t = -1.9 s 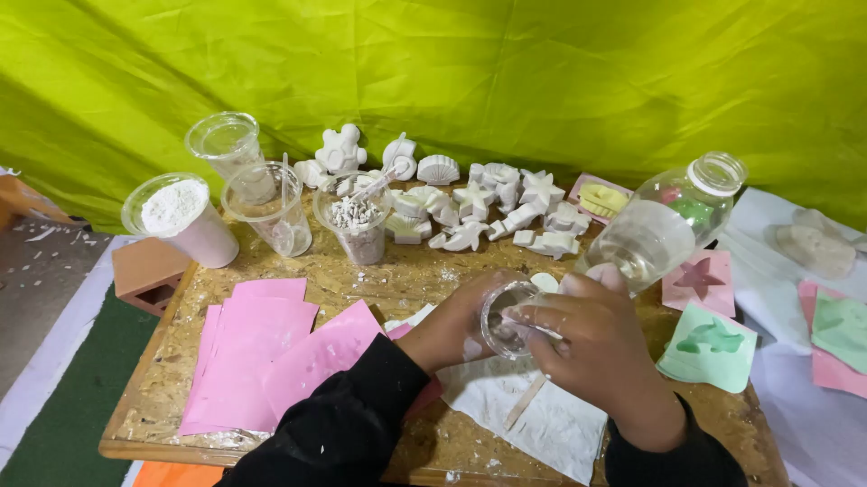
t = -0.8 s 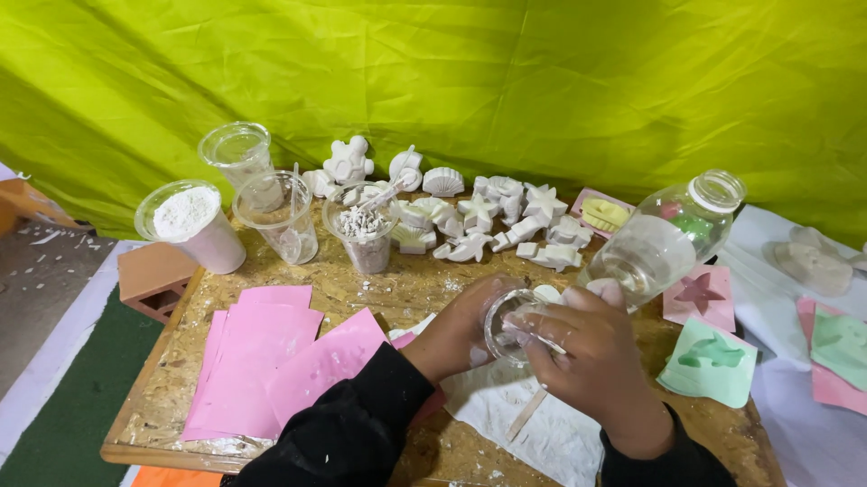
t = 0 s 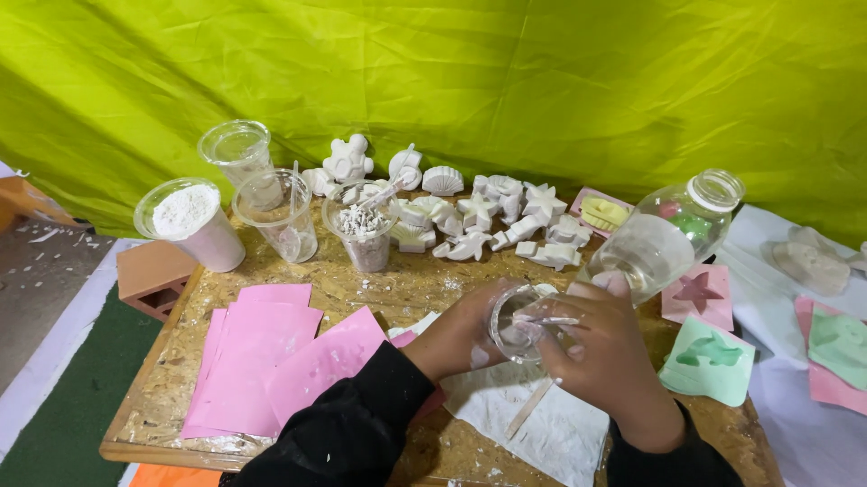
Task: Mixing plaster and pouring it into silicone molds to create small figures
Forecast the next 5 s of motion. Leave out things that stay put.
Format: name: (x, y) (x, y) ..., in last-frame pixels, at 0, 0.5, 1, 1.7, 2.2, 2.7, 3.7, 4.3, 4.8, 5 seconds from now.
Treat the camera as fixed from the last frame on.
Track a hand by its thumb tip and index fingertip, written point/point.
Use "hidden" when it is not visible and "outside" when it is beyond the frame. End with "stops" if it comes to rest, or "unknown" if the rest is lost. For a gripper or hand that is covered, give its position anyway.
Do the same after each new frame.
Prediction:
clear plastic stirring spoon: (545, 321) (540, 334) (542, 336) (558, 320) (548, 332) (555, 328) (553, 325) (548, 320) (550, 339) (540, 342)
left hand: (529, 350)/(537, 294) (529, 347)/(538, 294) (527, 349)/(538, 298) (530, 341)/(535, 297) (526, 349)/(537, 294) (519, 354)/(541, 298) (516, 350)/(542, 298) (516, 346)/(544, 297) (513, 347)/(543, 300) (509, 346)/(539, 300)
right hand: (544, 328)/(524, 321) (521, 330)/(520, 326) (539, 335)/(517, 333) (543, 316)/(531, 312) (543, 323)/(522, 319) (541, 316)/(530, 311) (542, 315)/(530, 311) (545, 312)/(524, 307) (534, 318)/(524, 313) (538, 329)/(519, 325)

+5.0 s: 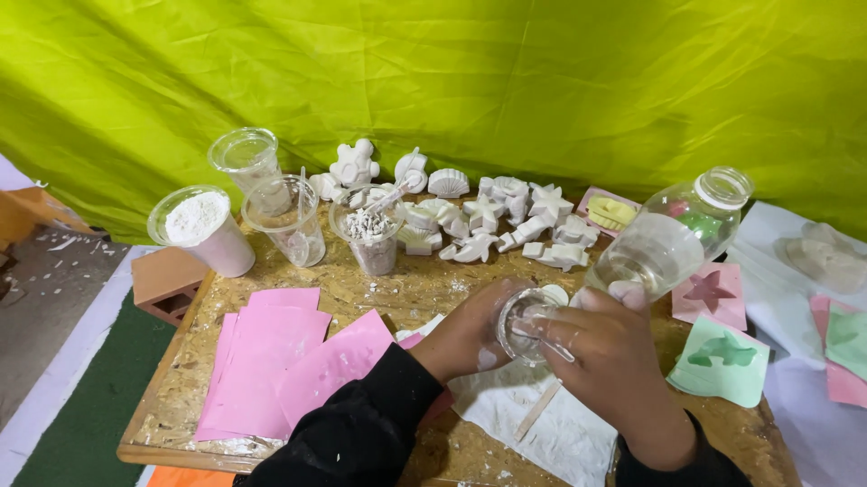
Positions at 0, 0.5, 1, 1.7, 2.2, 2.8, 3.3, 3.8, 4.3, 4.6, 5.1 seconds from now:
clear plastic stirring spoon: (547, 342) (549, 330) (548, 330) (559, 333) (557, 326) (551, 333) (551, 332) (549, 328) (551, 323) (556, 315) (545, 322)
right hand: (544, 329)/(526, 326) (550, 329)/(533, 317) (540, 337)/(521, 332) (548, 323)/(533, 319) (547, 326)/(532, 314) (542, 326)/(529, 321) (542, 332)/(534, 318) (535, 328)/(521, 318) (543, 320)/(528, 313) (536, 329)/(537, 323) (536, 319)/(521, 308)

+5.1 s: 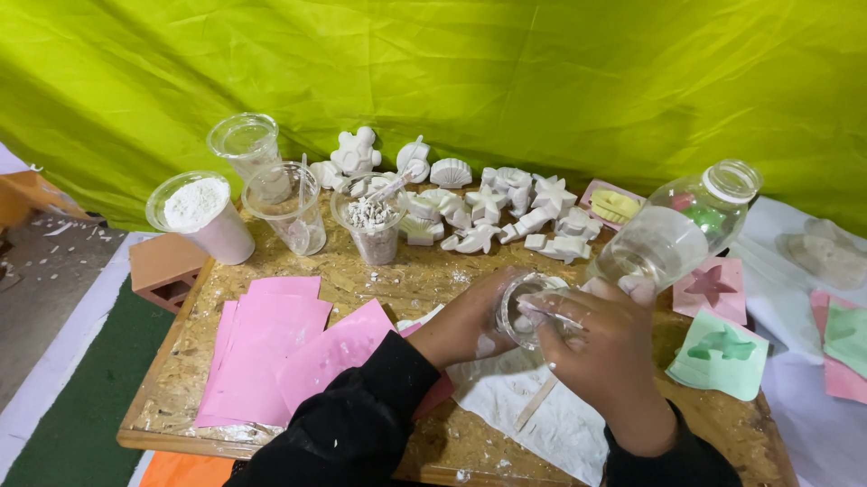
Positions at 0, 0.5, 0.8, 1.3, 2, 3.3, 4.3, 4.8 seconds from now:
small clear plastic cup of wet plaster: (526, 311) (529, 312) (528, 301) (515, 288) (500, 270) (491, 266) (458, 244) (455, 242)
clear plastic stirring spoon: (550, 314) (557, 309) (562, 317) (557, 298) (537, 273) (529, 267) (489, 238) (490, 236)
yellow silicone mold: (614, 206) (614, 206) (614, 206) (614, 206) (614, 206) hidden (577, 257) (550, 313)
pink silicone mold with a car-shaped cavity: (595, 199) (595, 199) (595, 199) (595, 199) (595, 199) hidden (527, 294) (478, 389)
left hand: (526, 337)/(543, 286) (529, 347)/(546, 285) (536, 333)/(542, 290) (529, 328)/(524, 261) (515, 311)/(490, 231) (515, 309)/(497, 255) (491, 269)/(471, 227) (490, 266)/(450, 210)
right hand: (541, 311)/(526, 300) (539, 319)/(531, 310) (555, 312)/(566, 272) (637, 234)/(791, 201) (688, 233)/(817, 287) (609, 195)/(602, 211) (577, 329)/(528, 296) (579, 366)/(536, 317)

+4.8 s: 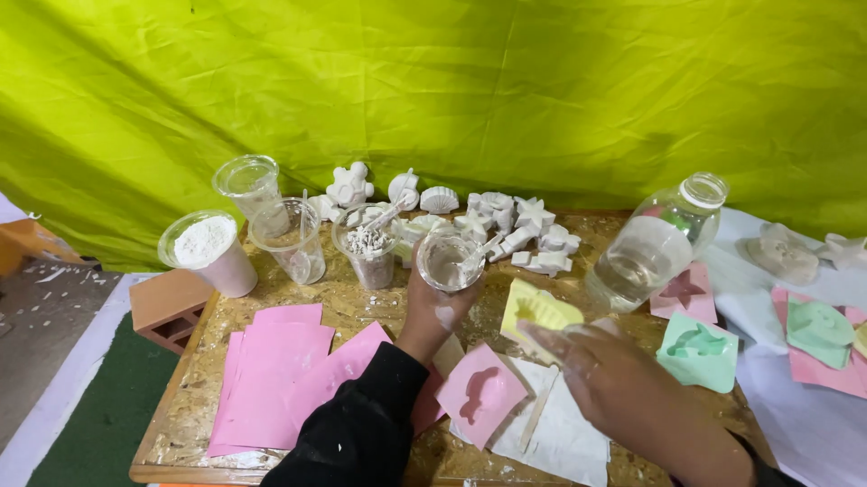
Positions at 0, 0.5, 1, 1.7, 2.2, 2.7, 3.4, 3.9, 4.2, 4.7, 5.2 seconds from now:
small clear plastic cup of wet plaster: (448, 260) (459, 264) (467, 268) (461, 265) (488, 295) (505, 315) (508, 319) (521, 320) (517, 323) (516, 325) (526, 323)
clear plastic stirring spoon: (480, 253) (490, 260) (500, 265) (492, 262) (524, 308) (528, 321) (524, 314) (529, 321) (532, 317) (535, 325) (545, 322)
yellow silicone mold: (538, 318) (581, 190) (574, 199) (565, 209) stops
pink silicone mold with a car-shaped cavity: (480, 395) (480, 395) (480, 395) (482, 391) (504, 388) stops
left hand: (482, 280)/(443, 232) (491, 291)/(462, 244) (500, 293)/(470, 257) (496, 290)/(459, 242) (501, 326)/(489, 269) (511, 341)/(506, 285) (510, 342)/(508, 286) (521, 347)/(516, 288) (520, 347)/(513, 288) (517, 349)/(514, 292) (526, 356)/(518, 291)
right hand: (567, 365)/(526, 322) (556, 219)/(551, 214) (547, 206)/(562, 193) (505, 372)/(494, 327) (548, 332)/(542, 287) (539, 330)/(531, 319) (554, 342)/(534, 340) (549, 323)/(541, 316) (548, 339)/(541, 333) (557, 341)/(540, 333) (554, 319)/(548, 314)

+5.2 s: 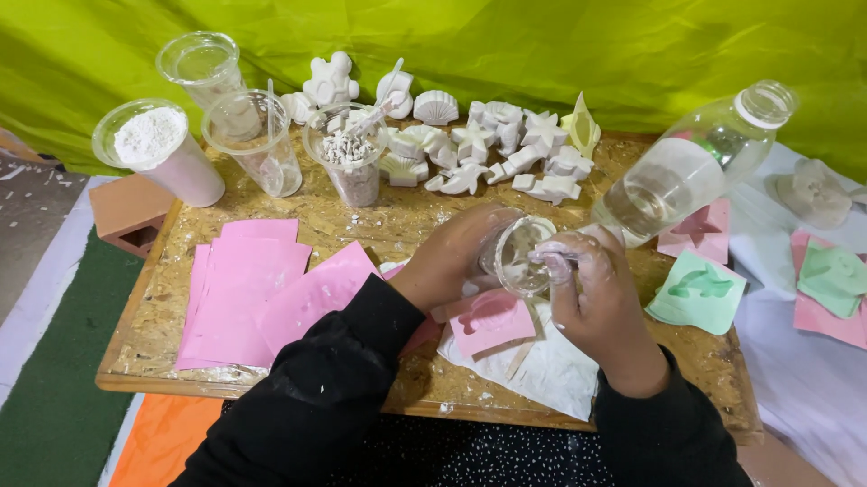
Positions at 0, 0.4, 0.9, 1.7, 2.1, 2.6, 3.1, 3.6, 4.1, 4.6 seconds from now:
small clear plastic cup of wet plaster: (522, 256) (518, 261) (509, 265) (492, 273) (475, 286) (471, 292) (480, 290) stops
clear plastic stirring spoon: (545, 257) (551, 251) (523, 278) (520, 282) (514, 285) (527, 282) (543, 279) (546, 278) (551, 280) (553, 283)
left hand: (518, 290)/(516, 219) (521, 297)/(523, 225) (511, 296)/(517, 225) (486, 320)/(505, 234) (474, 334)/(492, 272) (469, 332)/(481, 270) (476, 329)/(488, 273) (485, 324)/(493, 272) (476, 324)/(480, 270) (478, 320)/(477, 267)
right hand: (556, 255)/(549, 248) (587, 249)/(577, 247) (527, 300)/(510, 299) (531, 308)/(509, 306) (541, 302)/(524, 304) (541, 295)/(532, 282) (551, 295)/(540, 283) (554, 293)/(544, 283) (558, 292)/(545, 279) (565, 296)/(547, 279)

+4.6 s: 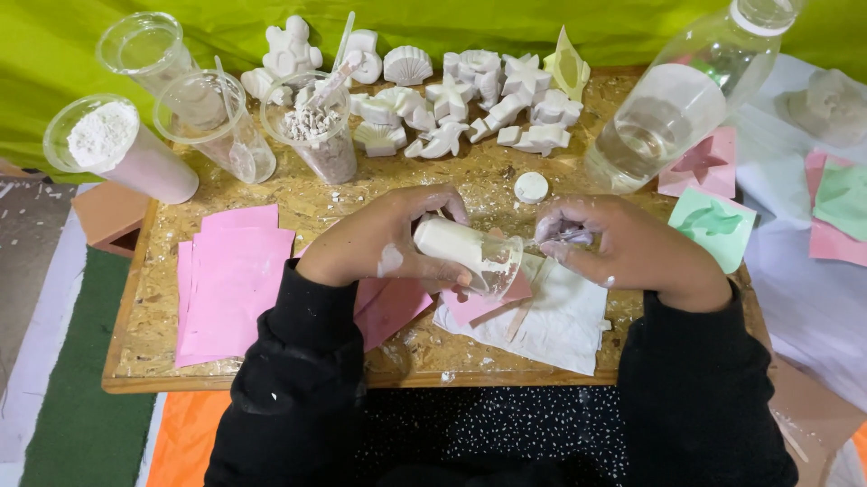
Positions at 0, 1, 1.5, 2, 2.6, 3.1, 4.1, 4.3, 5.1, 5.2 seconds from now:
small clear plastic cup of wet plaster: (470, 254) (473, 244) (468, 249) (471, 254) (474, 255) (469, 253) (451, 245) (452, 247) (464, 237) (466, 236)
clear plastic stirring spoon: (545, 241) (562, 232) (551, 242) (553, 249) (554, 248) (570, 254) (540, 232) (514, 244) (514, 264) (514, 265)
left hand: (464, 289)/(460, 234) (464, 257)/(449, 219) (466, 272)/(447, 223) (467, 271)/(443, 224) (470, 272)/(446, 226) (464, 272)/(443, 223) (418, 264)/(421, 210) (416, 260)/(427, 213) (413, 186)/(458, 186) (415, 185)/(459, 187)
right hand: (559, 254)/(539, 237) (565, 246)/(554, 230) (553, 254)/(559, 252) (563, 256)/(568, 252) (563, 259)/(567, 258) (580, 262)/(604, 261) (578, 244)/(577, 233) (521, 273)/(529, 250) (514, 279)/(505, 277) (511, 276)/(501, 271)

